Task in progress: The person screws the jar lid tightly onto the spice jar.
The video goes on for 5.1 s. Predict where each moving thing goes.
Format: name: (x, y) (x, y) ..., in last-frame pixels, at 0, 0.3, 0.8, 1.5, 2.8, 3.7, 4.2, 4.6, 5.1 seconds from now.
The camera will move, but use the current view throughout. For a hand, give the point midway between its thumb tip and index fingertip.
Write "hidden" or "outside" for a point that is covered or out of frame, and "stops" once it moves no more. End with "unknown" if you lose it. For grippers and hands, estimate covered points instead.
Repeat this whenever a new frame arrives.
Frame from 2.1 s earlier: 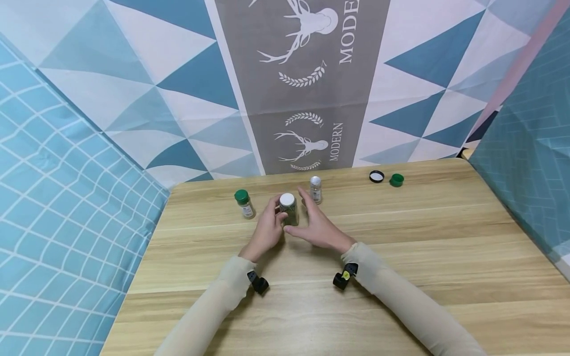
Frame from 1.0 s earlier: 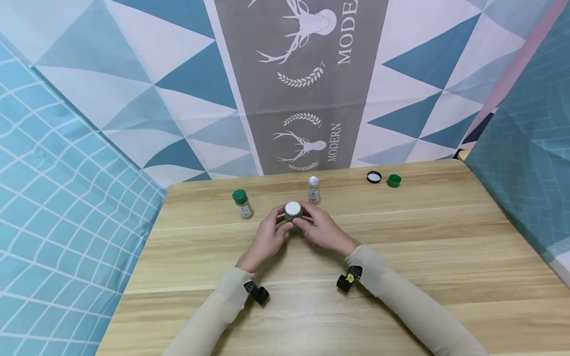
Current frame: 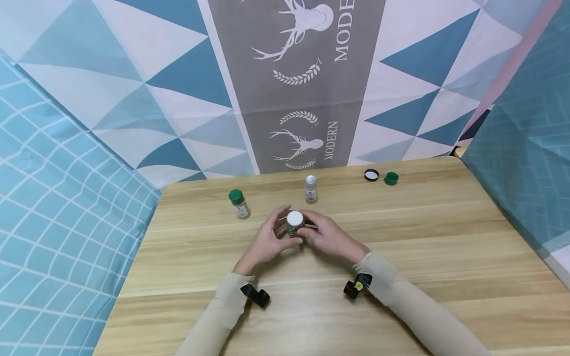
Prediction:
glass spice jar of green herbs: (295, 224) (296, 226) (298, 229) (301, 233) (309, 239) stops
left hand: (290, 224) (291, 227) (294, 234) (298, 239) (305, 244) stops
right hand: (291, 223) (291, 225) (292, 228) (297, 234) (305, 241) (309, 238) (328, 223) (346, 202) (365, 174)

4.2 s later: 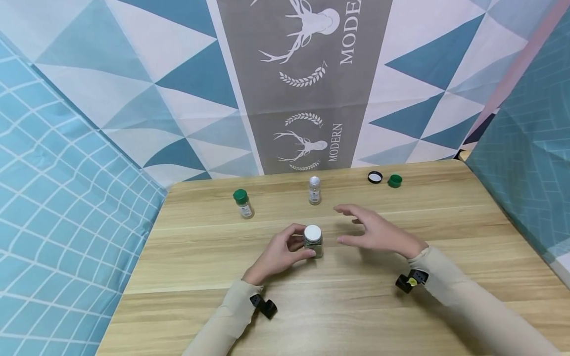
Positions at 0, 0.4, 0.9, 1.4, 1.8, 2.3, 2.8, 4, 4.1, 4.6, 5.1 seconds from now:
black jar lid with white liner: (375, 177) (375, 177) (375, 177) (375, 177) (375, 177) (373, 176) (374, 176) (379, 177) (380, 177) (386, 176) (386, 182)
right hand: (332, 224) (350, 203) (369, 175) (372, 161) (368, 160) (366, 168) (369, 174) (375, 176) (375, 176) (379, 176) (381, 182)

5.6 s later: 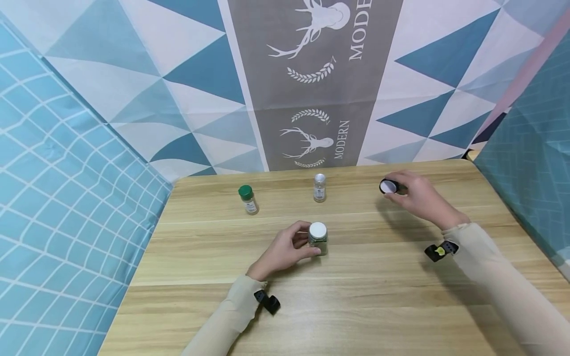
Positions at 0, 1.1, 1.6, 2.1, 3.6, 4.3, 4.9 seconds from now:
black jar lid with white liner: (388, 186) (376, 195) (368, 197) (365, 200) (348, 212) (344, 217) (341, 222)
right hand: (382, 187) (370, 195) (362, 198) (361, 201) (342, 215) (340, 219) (335, 225)

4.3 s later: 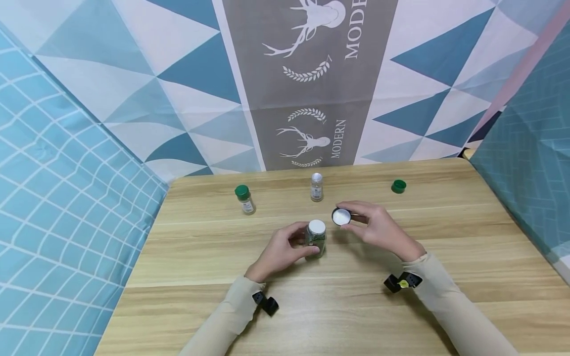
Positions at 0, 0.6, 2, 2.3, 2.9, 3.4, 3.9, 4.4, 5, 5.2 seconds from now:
black jar lid with white liner: (341, 217) (337, 221) (328, 223) (327, 225) stops
right hand: (337, 218) (332, 224) (321, 226) (320, 228) (317, 232) (317, 233) (317, 235) (318, 235) (318, 234) (320, 229)

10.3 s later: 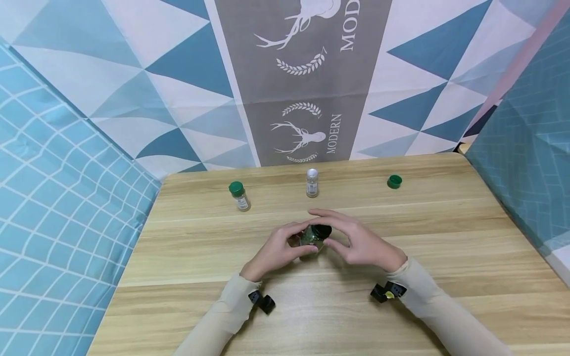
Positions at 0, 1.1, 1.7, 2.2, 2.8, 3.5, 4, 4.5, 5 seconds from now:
right hand: (312, 233) (314, 233) (315, 233) (317, 230) (315, 234) (317, 234) (315, 233) (318, 226) (321, 221)

